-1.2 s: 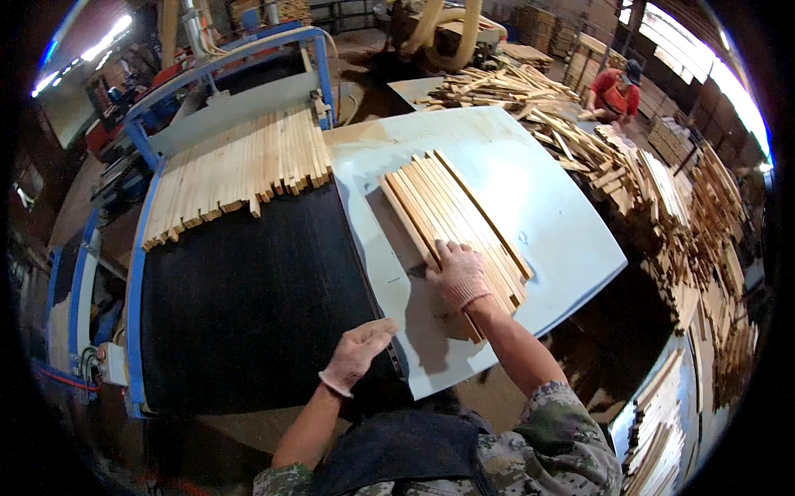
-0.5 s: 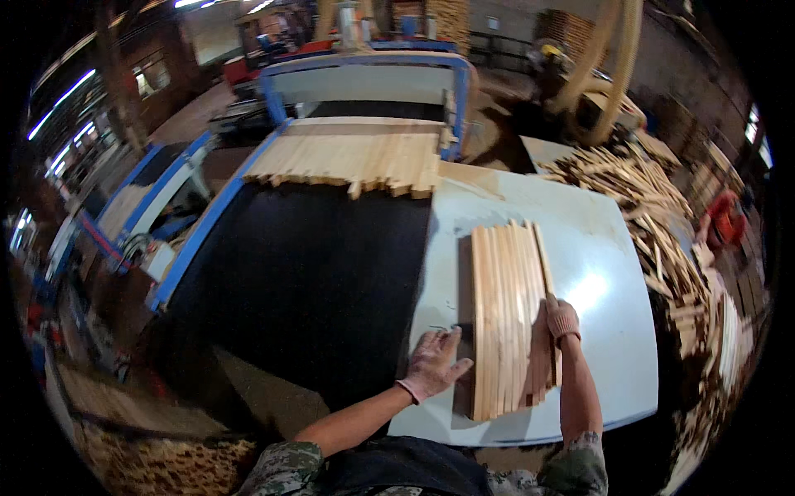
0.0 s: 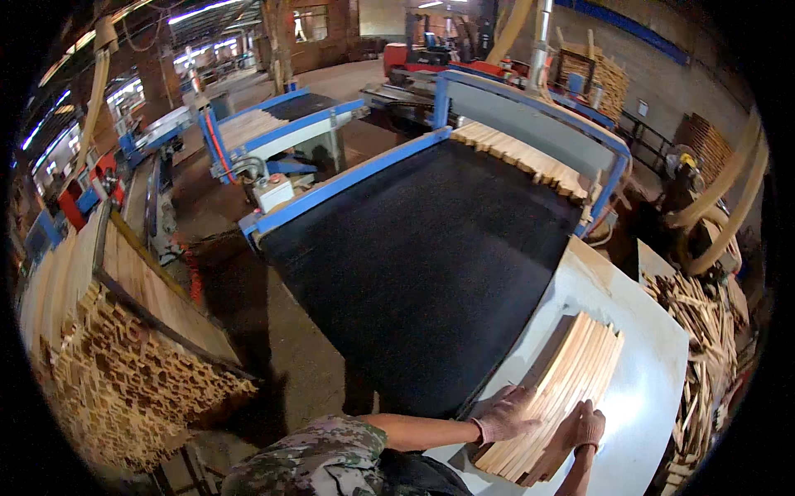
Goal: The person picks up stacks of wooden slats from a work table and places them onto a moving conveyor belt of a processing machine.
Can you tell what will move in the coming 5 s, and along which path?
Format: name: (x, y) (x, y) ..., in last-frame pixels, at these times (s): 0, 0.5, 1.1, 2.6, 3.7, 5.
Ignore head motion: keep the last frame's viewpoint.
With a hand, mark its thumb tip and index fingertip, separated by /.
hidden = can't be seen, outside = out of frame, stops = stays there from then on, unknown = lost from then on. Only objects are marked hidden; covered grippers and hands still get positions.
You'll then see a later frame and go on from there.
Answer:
bundle of pale wooden slats: (559, 392) (508, 361) (398, 279) (323, 225) hidden hidden
left hand: (535, 421)/(532, 386) (486, 390)/(484, 342) (371, 294)/(372, 261) (305, 405)/(304, 409) outside unknown
right hand: (583, 403)/(583, 419) (543, 376)/(545, 393) (423, 299)/(428, 307) (320, 353)/(324, 341) outside unknown

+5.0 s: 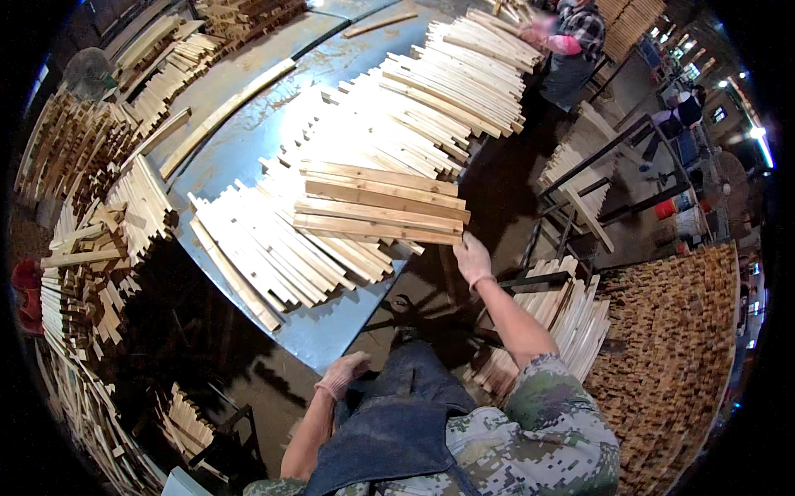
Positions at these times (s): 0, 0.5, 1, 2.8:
bunch of darker knotty wooden slats: (380, 205) (380, 199) (378, 211) (434, 281)
left hand: (360, 354)/(368, 361) (421, 273)/(424, 283) (422, 265)/(424, 277) (351, 356)/(353, 346)
right hand: (458, 245)/(462, 241) (453, 201)/(456, 194) (444, 248)/(446, 236) (429, 328)/(447, 286)

